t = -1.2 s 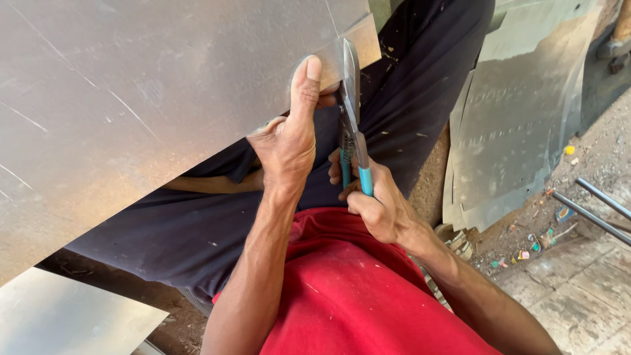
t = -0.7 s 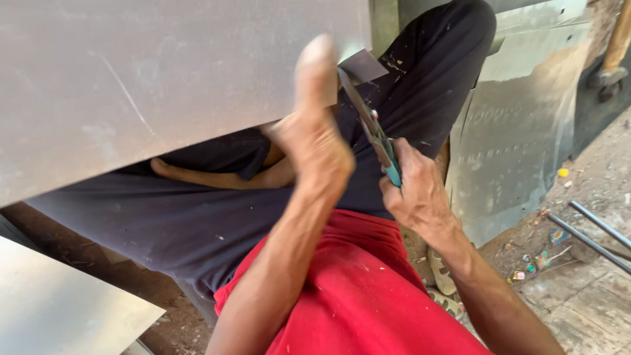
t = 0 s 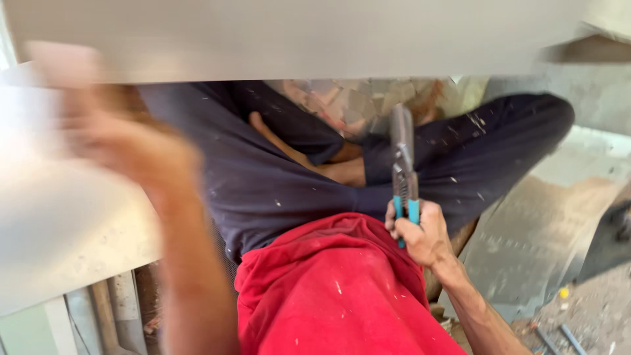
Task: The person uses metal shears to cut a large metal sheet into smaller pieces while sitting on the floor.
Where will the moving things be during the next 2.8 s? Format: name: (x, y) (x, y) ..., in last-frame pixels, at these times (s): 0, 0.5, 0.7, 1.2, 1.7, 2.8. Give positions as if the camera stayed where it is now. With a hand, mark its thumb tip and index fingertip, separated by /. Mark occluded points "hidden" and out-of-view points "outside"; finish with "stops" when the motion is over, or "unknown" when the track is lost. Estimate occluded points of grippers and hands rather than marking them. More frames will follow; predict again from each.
large grey metal sheet: (296, 37) (359, 44) (353, 46) (348, 50) (339, 53) (275, 57)
metal shears with teal handles: (404, 173) (316, 162) (316, 156) (317, 155) (348, 167) (402, 168)
left hand: (208, 90)/(216, 82) (259, 103)/(252, 100) (266, 105)/(257, 101) (266, 107)/(260, 104) (255, 54)/(271, 95) (375, 114)/(356, 102)
right hand: (397, 220)/(387, 216) (337, 226)/(310, 196) (332, 226)/(304, 191) (330, 216)/(319, 202) (373, 218)/(356, 209) (410, 210)/(415, 193)

